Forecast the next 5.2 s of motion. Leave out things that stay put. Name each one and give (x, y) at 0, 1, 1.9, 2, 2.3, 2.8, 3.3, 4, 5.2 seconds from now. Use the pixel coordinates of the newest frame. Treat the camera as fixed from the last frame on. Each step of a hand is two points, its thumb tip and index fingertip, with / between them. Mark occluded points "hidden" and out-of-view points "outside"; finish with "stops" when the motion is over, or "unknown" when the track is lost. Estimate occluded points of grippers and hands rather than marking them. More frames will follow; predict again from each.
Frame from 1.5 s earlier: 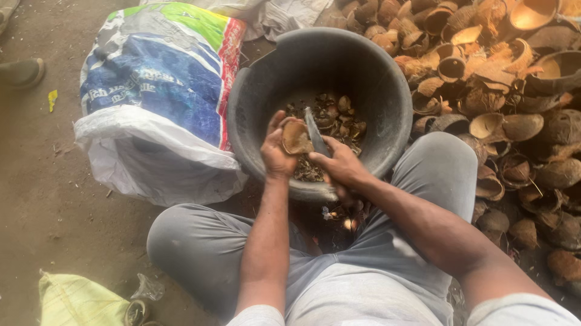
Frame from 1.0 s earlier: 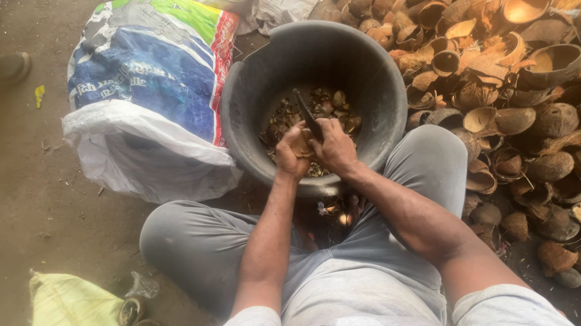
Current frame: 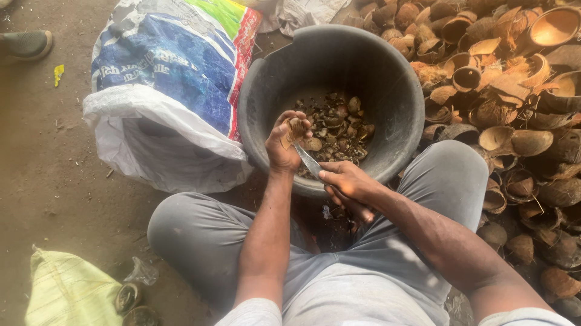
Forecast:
knife: (321, 175) (353, 138) (334, 145) (332, 144) (326, 143) (318, 141) (372, 119) (372, 135) (319, 147)
small coconut shell piece: (292, 132) (276, 127) hidden hidden hidden hidden hidden hidden hidden
coconut shell cup with fibre tuft: hidden hidden hidden hidden hidden (192, 122) (307, 95) (310, 90) (283, 138)
left hand: (284, 125)/(293, 114) (259, 115)/(266, 110) (226, 138)/(233, 140) (227, 139)/(234, 140) (209, 157)/(212, 161) (212, 136)/(205, 134) (284, 121)/(277, 114) (309, 96)/(301, 86) (271, 123)/(278, 120)
right hand: (321, 173)/(316, 164) (349, 137)/(354, 129) (327, 150)/(331, 137) (326, 149)/(330, 137) (318, 148)/(323, 135) (314, 147)/(316, 134) (367, 114)/(368, 103) (367, 136)/(369, 127) (337, 161)/(324, 138)

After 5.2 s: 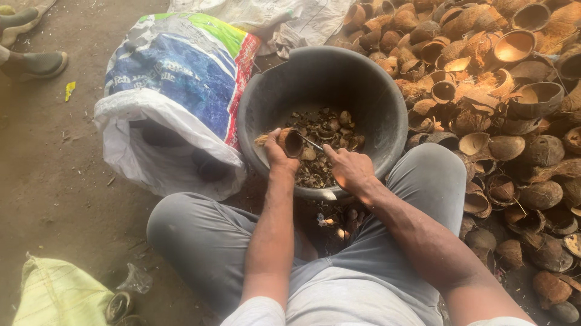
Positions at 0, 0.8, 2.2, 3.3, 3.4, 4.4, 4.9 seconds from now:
coconut shell cup with fibre tuft: (289, 142) (301, 150) (298, 144) (302, 143) stops
left hand: (277, 129)/(284, 127) (296, 135)/(307, 139) (287, 134)/(292, 132) (291, 131)/(300, 131) (294, 133)/(302, 133) (299, 132)/(309, 133) (292, 131)/(307, 131)
right hand: (339, 162)/(326, 141) (342, 161)/(333, 155) (329, 170)/(326, 163) (337, 159)/(329, 142) (336, 162)/(329, 144) (339, 167)/(329, 151) (336, 169)/(326, 146)

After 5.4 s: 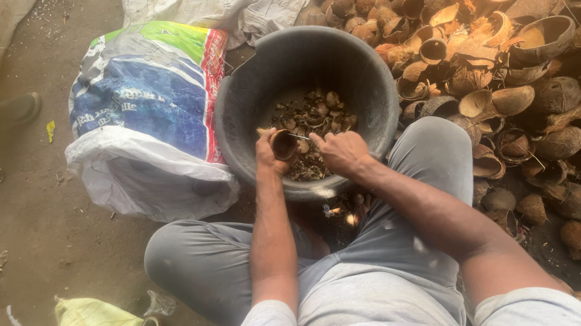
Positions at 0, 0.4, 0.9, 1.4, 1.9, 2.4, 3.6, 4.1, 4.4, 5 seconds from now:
knife: (307, 139) (309, 146) (308, 143) (305, 137) (298, 151) (305, 151) (303, 141) (299, 155) (305, 142) (317, 128)
coconut shell cup with fibre tuft: (283, 145) (291, 148) (285, 146) (277, 140) (278, 142) (284, 146) (282, 140) (281, 138) (279, 137) (277, 119)
left hand: (273, 129)/(283, 130) (288, 130)/(293, 136) (280, 132)/(282, 135) (268, 128)/(272, 128) (268, 130)/(274, 128) (275, 129)/(281, 128) (268, 132)/(281, 124) (266, 131)/(277, 123) (265, 130)/(274, 121) (282, 115)/(271, 107)
right hand: (325, 146)/(312, 132) (324, 153)/(312, 143) (327, 153)/(319, 144) (321, 145)/(312, 131) (324, 153)/(309, 142) (324, 158)/(308, 145) (323, 150)/(311, 134) (323, 160)/(305, 145) (321, 151)/(312, 133) (329, 137)/(324, 135)

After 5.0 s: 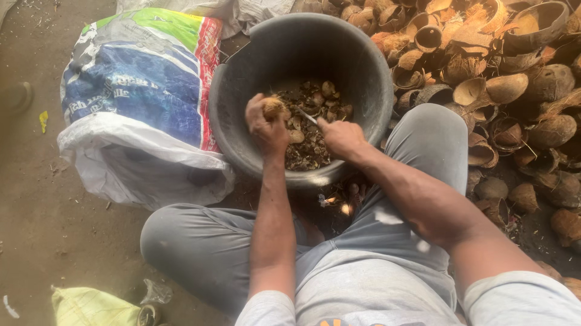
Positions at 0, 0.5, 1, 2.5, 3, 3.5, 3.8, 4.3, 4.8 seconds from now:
knife: (314, 120) (316, 125) (319, 130) (325, 141) (318, 108) (322, 107) (319, 145) (315, 151) (310, 154)
coconut shell cup with fibre tuft: (274, 110) (325, 77) hidden hidden hidden hidden hidden hidden hidden
hairy coconut half with dried flesh: hidden hidden hidden (117, 192) (296, 143) (274, 143) (259, 137) (265, 138) (258, 140)
left hand: (279, 107)/(269, 98) (309, 86)/(302, 84) (110, 117)/(110, 114) (104, 194)/(136, 168) (271, 129)/(293, 132) (261, 127)/(276, 114) (254, 127)/(260, 113) (263, 125)/(273, 115) (252, 125)/(257, 119)
right hand: (326, 129)/(321, 128) (324, 143)/(321, 139) (331, 145)/(323, 129) (326, 154)/(325, 131) (309, 127)/(316, 100) (320, 130)/(322, 106) (346, 153)/(328, 141) (342, 163)/(324, 146) (337, 161)/(316, 147)

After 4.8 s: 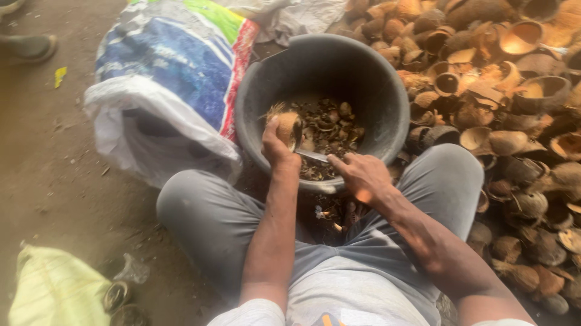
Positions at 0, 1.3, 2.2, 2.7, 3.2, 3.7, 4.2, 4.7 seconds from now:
knife: (321, 158) (342, 151) (348, 162) (358, 161) (354, 162) (351, 164) stops
hairy coconut half with dried flesh: (287, 129) (131, 294) (148, 278) (154, 274) stops
whole brown coconut: hidden hidden hidden hidden hidden (162, 196) (179, 237) (173, 229)
left hand: (275, 118)/(278, 115) (170, 271)/(128, 279) (183, 255)/(173, 247) (188, 135)/(177, 132) (185, 136)/(166, 134) (176, 192)/(150, 196) (194, 235)/(170, 226) (187, 219)/(153, 230)
right hand: (346, 169)/(329, 153) (351, 162)/(348, 149) (356, 174)/(353, 159) (360, 171)/(358, 158) (356, 170)/(354, 158) (352, 173)/(349, 159) (356, 178)/(354, 162) (356, 178)/(354, 162)

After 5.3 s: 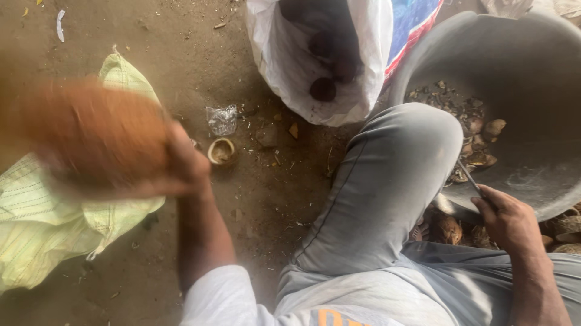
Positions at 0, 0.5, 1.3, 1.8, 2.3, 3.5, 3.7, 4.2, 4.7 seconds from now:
knife: (474, 185) (471, 183) (470, 193) (470, 195) (464, 192) (465, 191) (471, 188) (466, 191) (471, 194)
whole brown coconut: (95, 136) (222, 103) (256, 143) (251, 129) (263, 144) (258, 127) (147, 142) (227, 123) (274, 119)
left hand: (225, 115)/(158, 97) (239, 108)/(193, 91) (252, 141)/(237, 133) (270, 125)/(238, 110) (281, 150)/(258, 133) (275, 124)/(251, 118) (226, 130)/(162, 123) (257, 136)/(214, 121) (294, 139)/(257, 113)

